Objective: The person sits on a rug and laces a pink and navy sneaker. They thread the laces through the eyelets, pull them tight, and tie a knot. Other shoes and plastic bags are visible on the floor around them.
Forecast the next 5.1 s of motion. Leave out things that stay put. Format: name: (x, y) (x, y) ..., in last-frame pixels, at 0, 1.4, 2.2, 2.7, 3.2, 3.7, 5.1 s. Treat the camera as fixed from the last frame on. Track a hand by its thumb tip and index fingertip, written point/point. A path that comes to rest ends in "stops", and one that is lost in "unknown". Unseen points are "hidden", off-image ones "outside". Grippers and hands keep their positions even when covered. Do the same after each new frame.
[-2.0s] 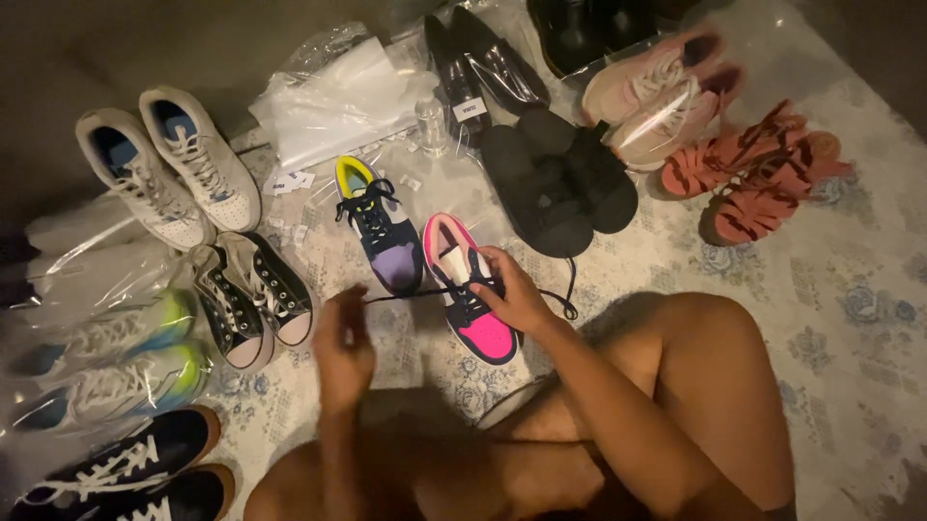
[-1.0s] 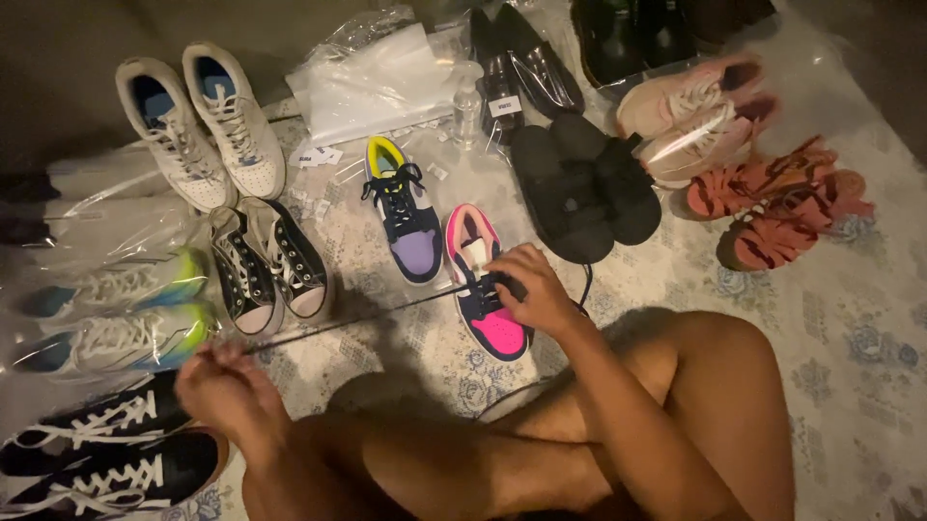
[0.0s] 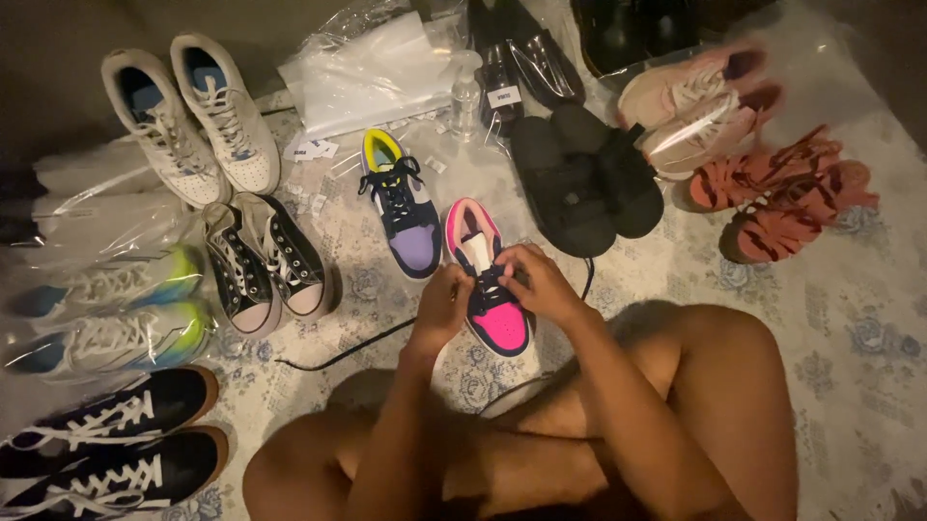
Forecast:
left hand: (470, 272)/(468, 288) (474, 260)/(473, 264) (463, 264)/(461, 268) (463, 275)/(453, 277) (445, 278)/(449, 286) (445, 276)/(445, 278) (434, 259)/(436, 260)
right hand: (502, 283)/(500, 264) (517, 272)/(504, 255) (476, 244)/(474, 242) (477, 245)/(475, 243) (479, 253)/(480, 248) (467, 241)/(459, 226) (513, 278)/(517, 286)

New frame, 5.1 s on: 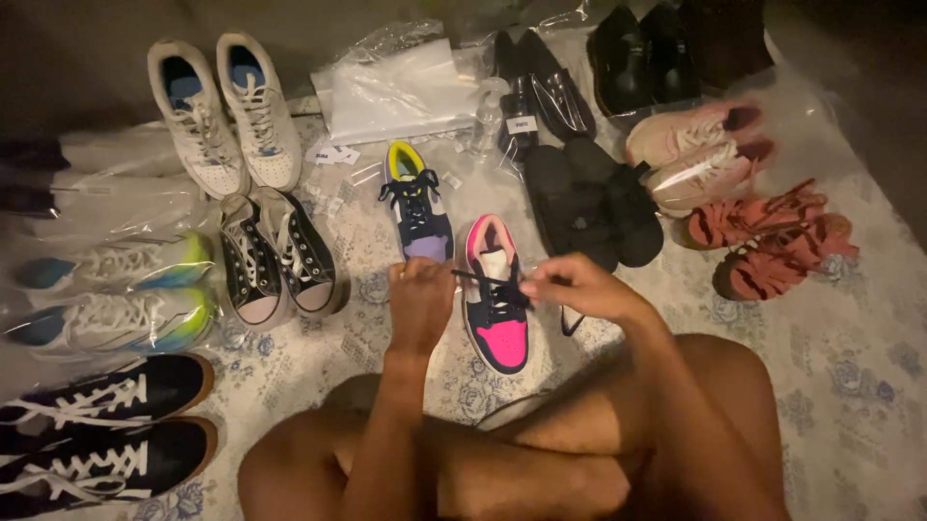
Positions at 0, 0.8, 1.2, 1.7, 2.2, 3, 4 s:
dark navy shoelace: (501, 294) (506, 312) (509, 313) (510, 313) (510, 313) (510, 317) (517, 313)
left hand: (457, 271)/(459, 273) (410, 268)/(418, 270) (443, 275)/(442, 278) (469, 299)/(470, 288) (480, 295)/(481, 288) (496, 300)/(488, 293) (489, 313)/(504, 277)
right hand: (534, 294)/(536, 303) (573, 367)/(565, 366) (572, 373)/(569, 378) (585, 378)/(586, 378) (579, 368)/(573, 365) (515, 291)/(498, 286) (527, 290)/(526, 291)

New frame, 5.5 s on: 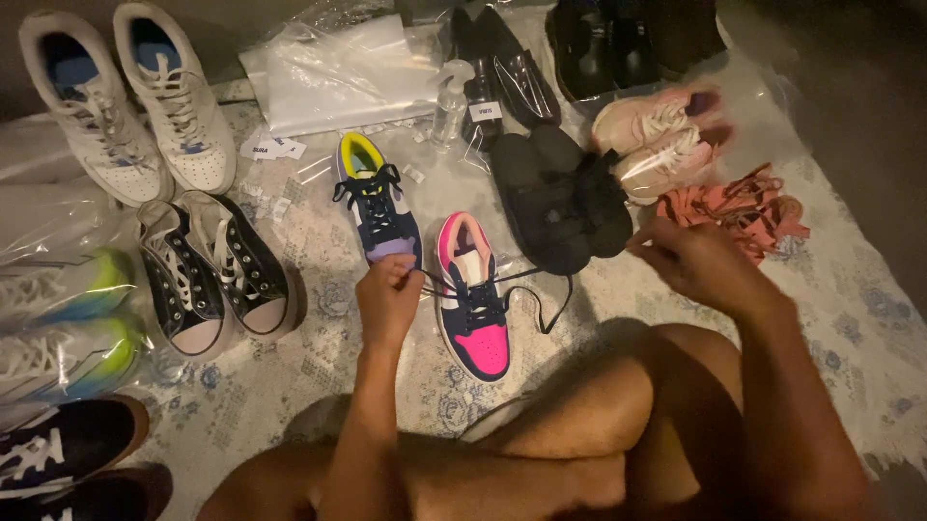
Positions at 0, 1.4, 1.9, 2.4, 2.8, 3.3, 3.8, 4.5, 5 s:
dark navy shoelace: (481, 300) hidden hidden (511, 309) (461, 320) (479, 318) (480, 310) stops
left hand: (415, 276)/(413, 265) (465, 317)/(463, 270) (474, 318)/(463, 269) (488, 332)/(484, 321) (379, 364)/(401, 357) (474, 307)/(463, 304) (473, 317)/(470, 318) (480, 315)/(445, 312) (502, 322)/(435, 269)

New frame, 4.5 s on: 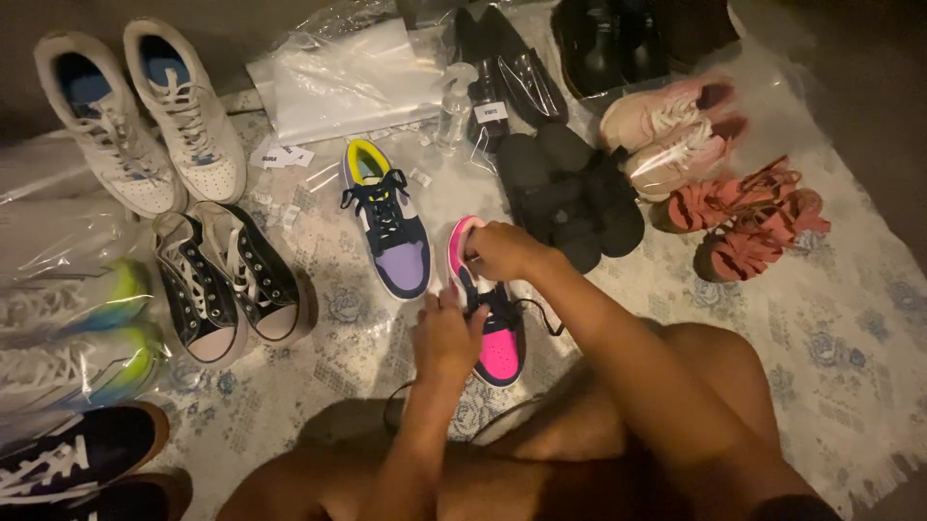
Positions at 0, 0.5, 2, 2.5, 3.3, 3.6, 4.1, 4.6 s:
dark navy shoelace: (495, 308) (495, 308) (489, 302) (492, 305) (533, 325) (568, 353) (514, 333) (558, 334)
left hand: (490, 312)/(455, 310) (512, 319)/(443, 267) (507, 304)/(466, 284) (482, 308)/(480, 311) (451, 338)/(461, 360) (362, 517)/outside (555, 412)/(545, 385) (508, 332)/(541, 309)
right hand: (473, 269)/(475, 266) (477, 274)/(479, 265) (503, 288)/(519, 295) (503, 298)/(510, 304) (762, 275)/(738, 296) outside (556, 434)/(508, 401) (912, 434)/(792, 473)

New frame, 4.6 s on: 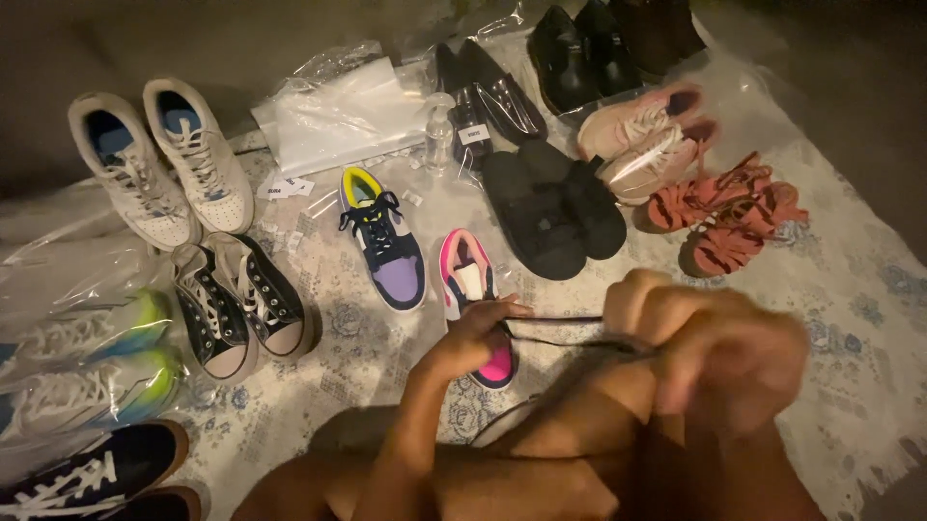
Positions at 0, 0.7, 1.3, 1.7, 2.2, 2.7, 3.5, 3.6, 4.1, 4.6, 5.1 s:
pink and navy sneaker: (475, 307) (475, 307) (475, 307) (475, 304) (468, 305) (459, 305) (484, 289) (485, 288) (479, 290) (459, 286) (456, 292)
dark navy shoelace: (519, 326) (489, 331) (475, 321) (482, 314) (481, 388) stops
left hand: (493, 338)/(522, 315) (492, 397)/(495, 372) (436, 327)/(431, 331) (498, 306)/(433, 280) (481, 292)/(427, 267) (444, 270)/(430, 270) (460, 293)/(446, 267) (460, 294)/(446, 269) (457, 290)/(444, 266) (494, 293)/(427, 258) (475, 320)/(455, 289)
right hand: (729, 351)/(676, 406) (496, 304)/(502, 322) (468, 342)/(483, 347) (475, 391)/(478, 385) (487, 319)/(502, 273) (454, 349)/(443, 296) (503, 274)/(504, 235) (501, 273)/(502, 235) (473, 276)/(468, 259) (460, 281)/(466, 278) (482, 319)/(480, 294)

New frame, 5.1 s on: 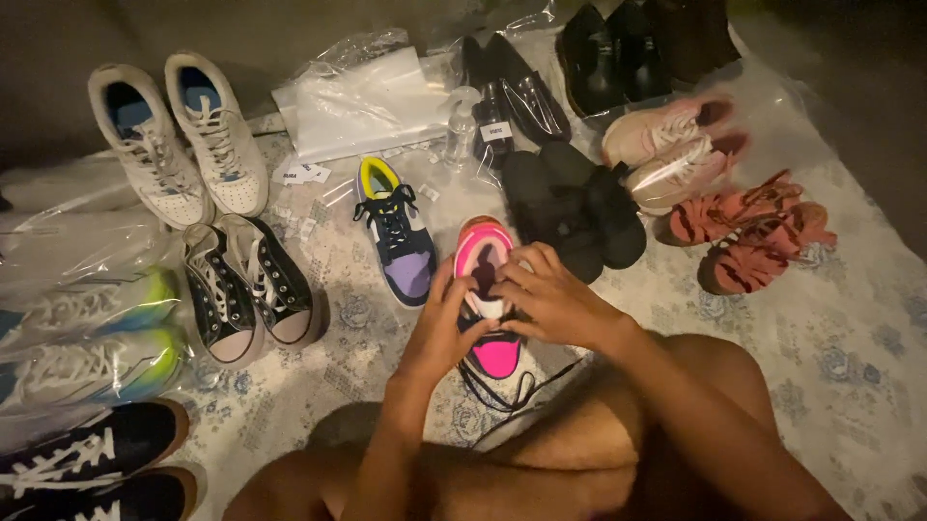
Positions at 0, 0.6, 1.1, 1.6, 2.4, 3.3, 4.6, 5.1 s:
pink and navy sneaker: (490, 297) (499, 314) (495, 328) (487, 297) (497, 293) (465, 286) (494, 298) (487, 294)
dark navy shoelace: (501, 395) (501, 395) (501, 395) (501, 395) (501, 395) (501, 395) (501, 395) (489, 298)
left hand: (496, 321)/(478, 289) (485, 347)/(482, 342) (472, 375)/(475, 375) (487, 310)/(481, 284) (480, 328)/(481, 269) (481, 290)/(448, 258) (495, 317)/(465, 279) (495, 314)/(502, 331)
right hand: (504, 321)/(503, 295) (513, 348)/(518, 344) (500, 376)/(520, 380) (507, 302)/(502, 290) (474, 310)/(513, 234) (462, 334)/(477, 270) (506, 278)/(513, 258) (505, 276)/(499, 302)

